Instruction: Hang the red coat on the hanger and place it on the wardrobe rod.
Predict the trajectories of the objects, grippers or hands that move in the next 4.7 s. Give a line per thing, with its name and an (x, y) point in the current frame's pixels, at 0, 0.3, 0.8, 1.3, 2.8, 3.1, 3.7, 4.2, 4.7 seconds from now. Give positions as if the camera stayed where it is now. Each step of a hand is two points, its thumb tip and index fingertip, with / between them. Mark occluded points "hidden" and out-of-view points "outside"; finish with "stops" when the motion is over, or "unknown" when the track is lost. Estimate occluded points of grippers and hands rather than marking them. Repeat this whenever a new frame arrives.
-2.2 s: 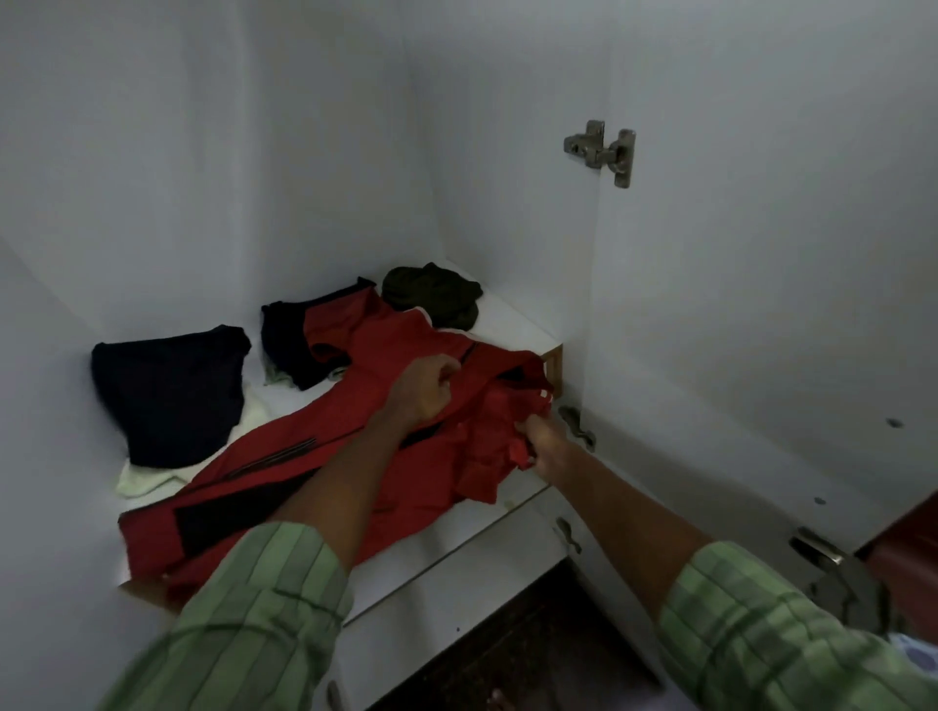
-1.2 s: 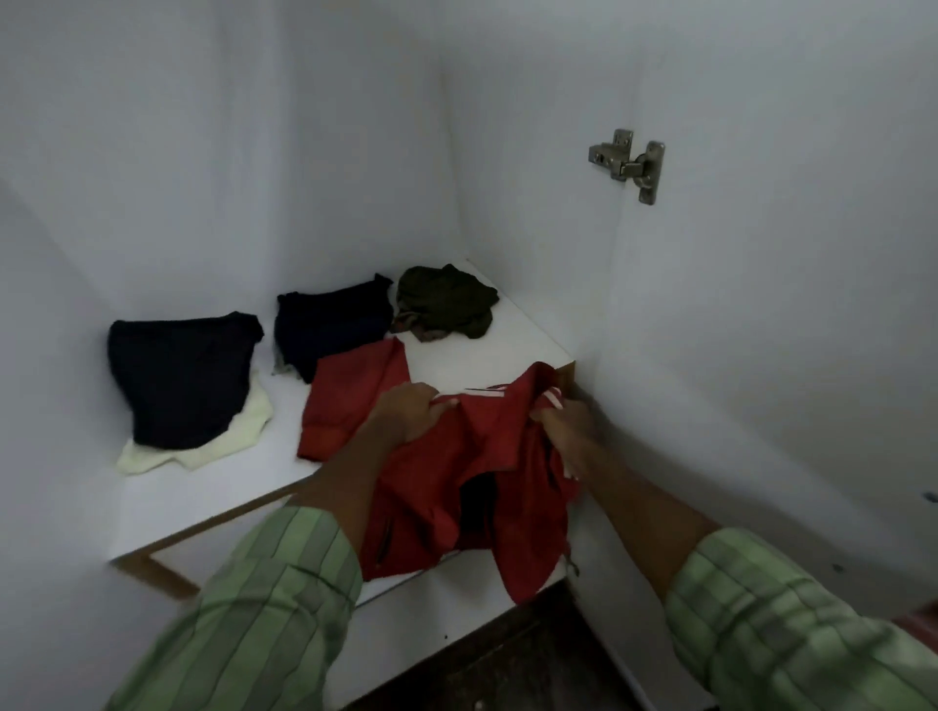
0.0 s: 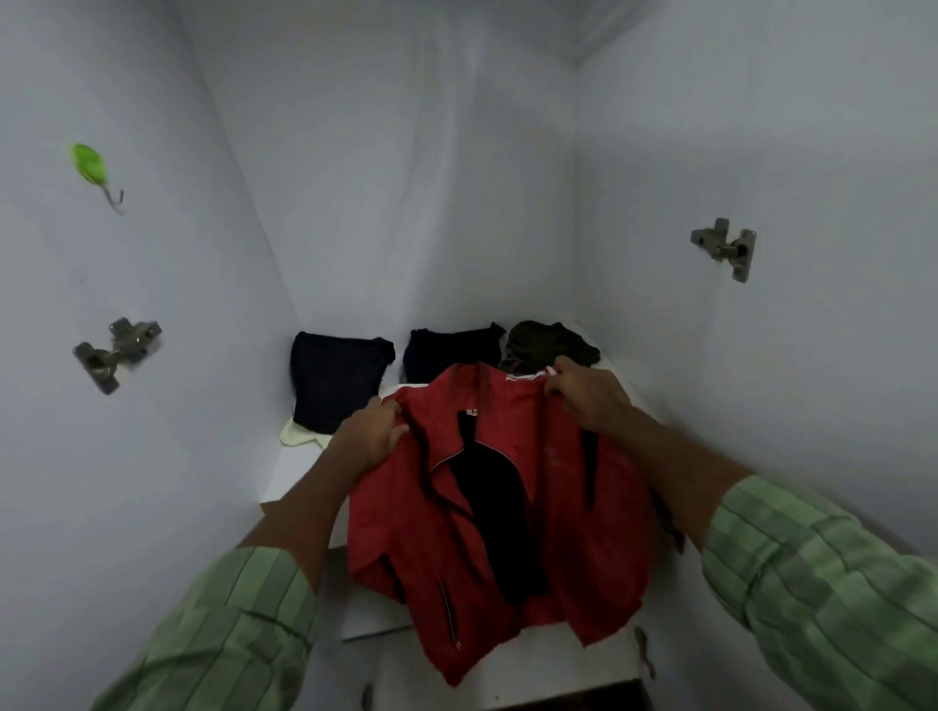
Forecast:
red jacket: (495, 498) (458, 410) (457, 352) (454, 351) (444, 375) (446, 381) (447, 368) (457, 346) (457, 346)
left hand: (402, 427)/(397, 414) (387, 383)/(387, 362) (375, 308)/(385, 282) (405, 323)/(403, 329) (456, 423)/(451, 428) (448, 431)/(452, 430) (452, 345)/(454, 344) (465, 157)/(463, 145) outside
right hand: (564, 393)/(550, 393) (544, 348)/(530, 327) (516, 289)/(506, 265) (474, 326)/(482, 329) (486, 422)/(490, 428) (488, 421)/(488, 438) (474, 349)/(482, 332) (479, 173)/(491, 170) outside

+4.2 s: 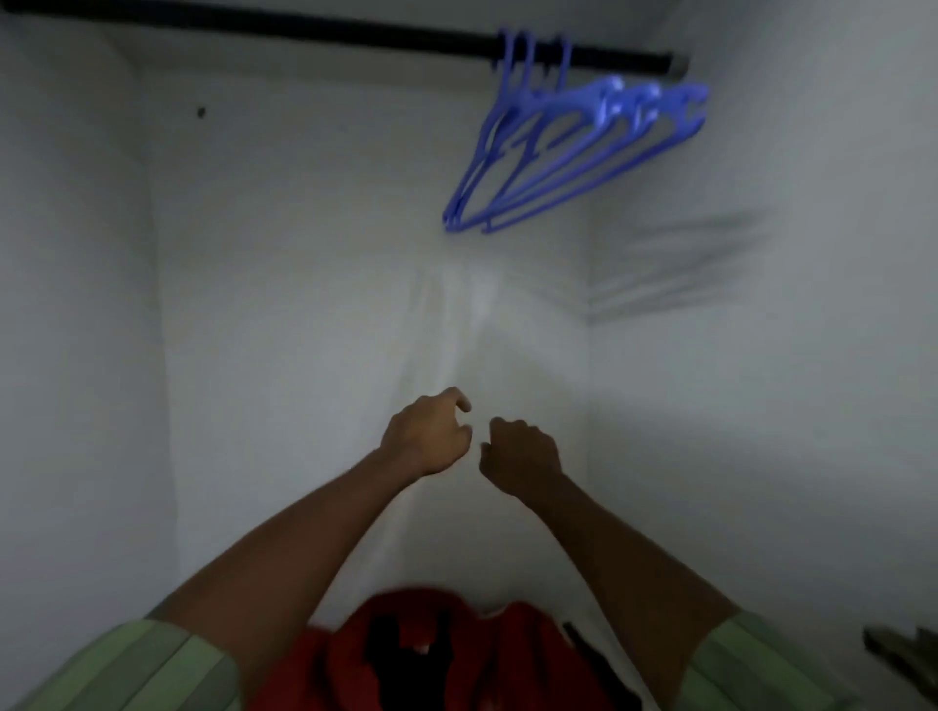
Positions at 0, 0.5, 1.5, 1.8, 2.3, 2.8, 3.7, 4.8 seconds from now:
red jacket: (440, 660) (440, 660) (440, 660) (440, 660) (440, 660) (440, 660) outside outside
blue plastic hanger: (594, 147) (594, 147) (588, 241) (546, 363) (465, 550) (365, 649) (314, 646) (387, 644)
left hand: (469, 425)/(467, 407) (553, 263)/(554, 223) (541, 303)/(531, 288) (526, 402)/(519, 421) (437, 578)/(452, 585) (350, 687)/(350, 688) (299, 696)/(301, 691) outside/(358, 709)
right hand: (484, 441)/(499, 436) (584, 226)/(604, 225) (586, 288)/(576, 295) (544, 405)/(536, 405) (485, 585)/(470, 589) (463, 695)/(464, 687) (491, 631)/(482, 640) (426, 702)/(416, 700)

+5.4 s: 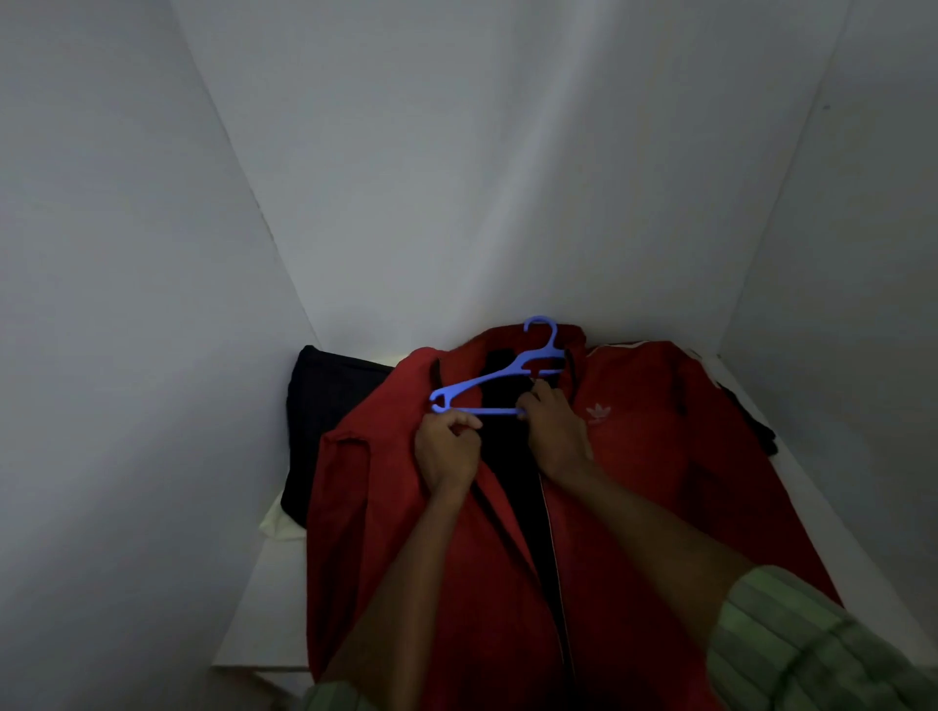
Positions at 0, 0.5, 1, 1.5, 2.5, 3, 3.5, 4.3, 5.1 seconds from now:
red jacket: (535, 520) (531, 518) (546, 515) (547, 497) (497, 476) (510, 522) outside hidden hidden
blue plastic hanger: (516, 375) (526, 361) (536, 340) (536, 340) (507, 283) (518, 305) (566, 579) hidden hidden
left hand: (463, 438)/(478, 424) (502, 407)/(505, 376) (529, 425)/(539, 403) (502, 348)/(513, 326) (507, 306)/(502, 303) (517, 318)/(514, 311) (538, 367)/(526, 350) outside outside
right hand: (534, 419)/(523, 412) (511, 408)/(504, 394) (547, 408)/(549, 389) (516, 388)/(534, 415) (527, 380)/(527, 399) (524, 434)/(528, 451) (569, 512)/(592, 487) outside outside

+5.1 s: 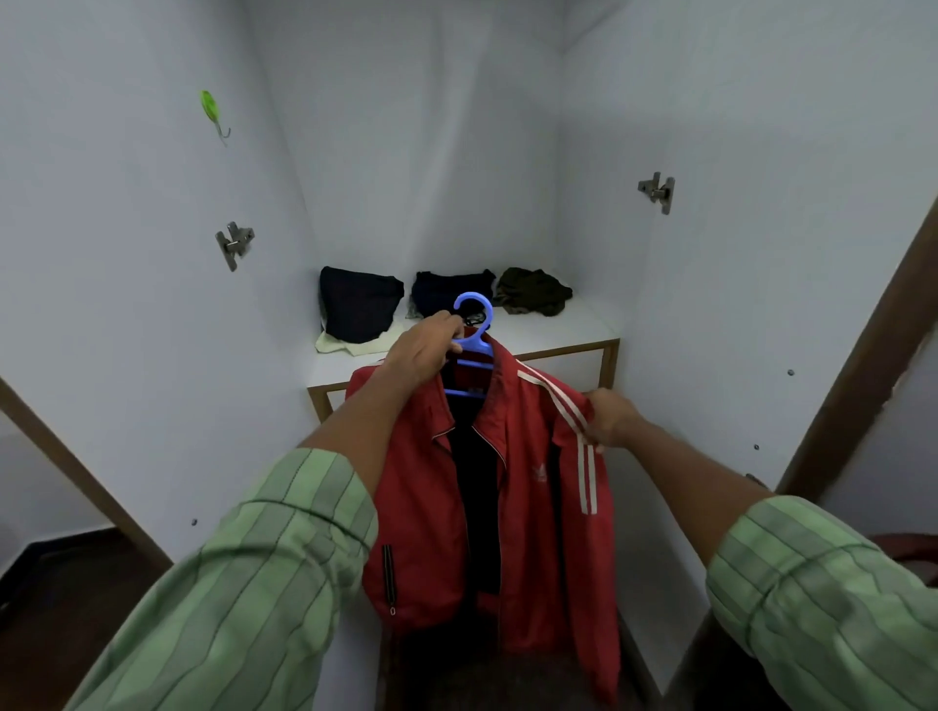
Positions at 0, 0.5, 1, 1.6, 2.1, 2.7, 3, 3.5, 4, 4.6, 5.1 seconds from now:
red jacket: (491, 498) (498, 455) (503, 449) (522, 484) (538, 480) (522, 472) (502, 449) (518, 360) (567, 287) (592, 159) (599, 51)
blue plastic hanger: (472, 349) (459, 347) (516, 334) (523, 346) (533, 355) (514, 352) (496, 303) (516, 204) (556, 130) outside outside
left hand: (451, 348)/(452, 347) (456, 342)/(457, 344) (494, 342)/(502, 337) (502, 369)/(509, 331) (515, 366)/(518, 350) (498, 355)/(504, 338) (475, 305)/(481, 288) (480, 223)/(473, 205) (532, 161)/(534, 141) (566, 57)/(565, 20) outside
right hand: (579, 438)/(579, 420) (607, 399)/(602, 398) (510, 343)/(520, 350) (522, 352)/(517, 349) (533, 352)/(526, 354) (514, 332)/(510, 336) (519, 357)/(524, 318) (545, 222)/(555, 225) (577, 139)/(591, 136) outside outside

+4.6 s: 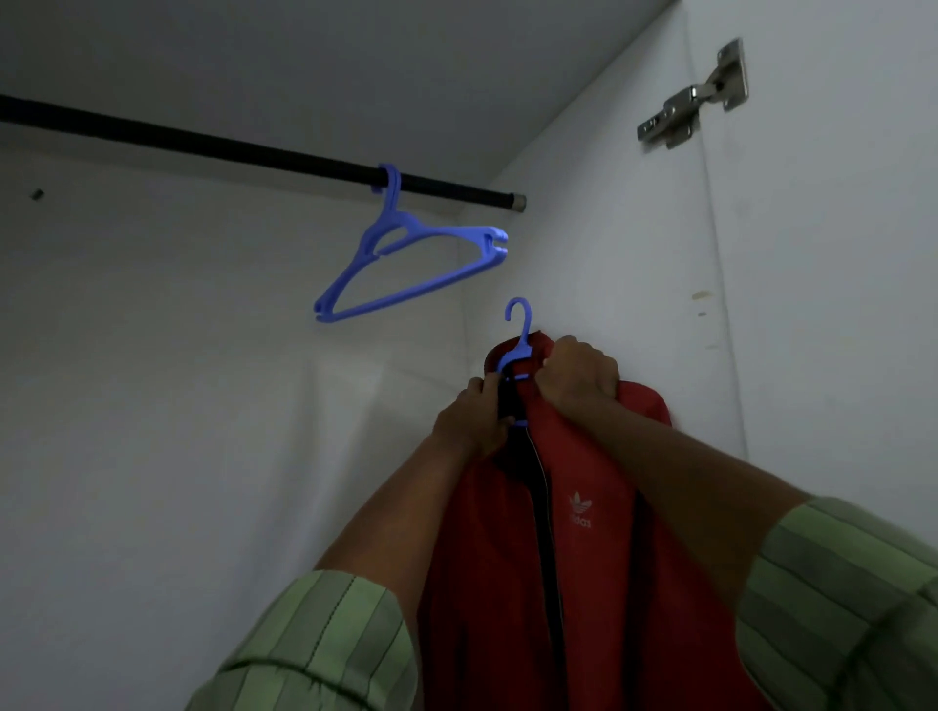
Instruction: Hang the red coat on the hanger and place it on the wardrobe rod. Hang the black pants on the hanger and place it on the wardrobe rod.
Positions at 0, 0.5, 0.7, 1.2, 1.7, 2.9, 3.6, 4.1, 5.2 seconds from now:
red jacket: (557, 542) (521, 393) (516, 367) (525, 404) (496, 604) stops
blue plastic hanger: (516, 356) (513, 209) (496, 207) (503, 267) (503, 267) hidden hidden hidden hidden
left hand: (510, 420)/(498, 378) (521, 302)/(503, 258) (517, 283)/(508, 269) (514, 311)/(496, 284) (473, 371)/(464, 369) outside outside outside outside
right hand: (550, 361)/(562, 360) (533, 249)/(548, 243) (523, 221)/(526, 232) (526, 307)/(528, 261) (485, 380)/(493, 342) outside outside outside outside

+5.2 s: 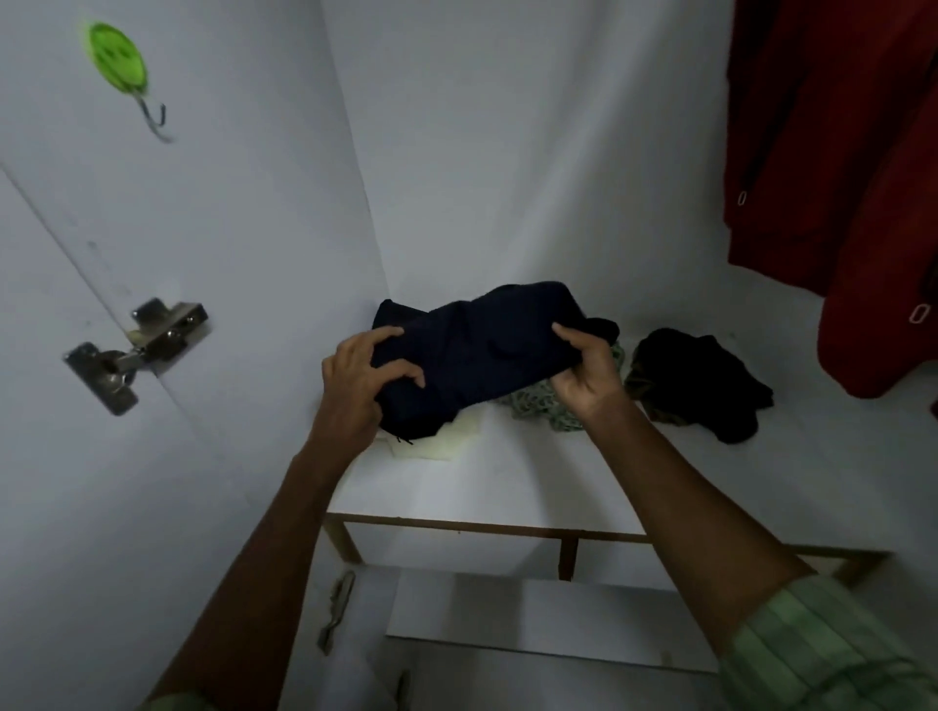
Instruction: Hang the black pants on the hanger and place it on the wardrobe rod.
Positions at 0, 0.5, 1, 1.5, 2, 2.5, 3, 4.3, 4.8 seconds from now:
black pants: (484, 349) (447, 461) (454, 462) (447, 463) (537, 460) (547, 465) (549, 472) hidden hidden
left hand: (357, 412)/(416, 381) (365, 495)/(411, 494) (397, 493)/(403, 462) (499, 475)/(516, 456) (541, 455)/(532, 434) (566, 492)/(551, 456) (651, 492)/(633, 467) outside outside
right hand: (546, 333)/(545, 315) (491, 469)/(492, 437) (463, 500)/(469, 457) (488, 416)/(466, 444) (670, 417)/(693, 424) (688, 459)/(699, 431) (656, 464)/(657, 436) outside outside

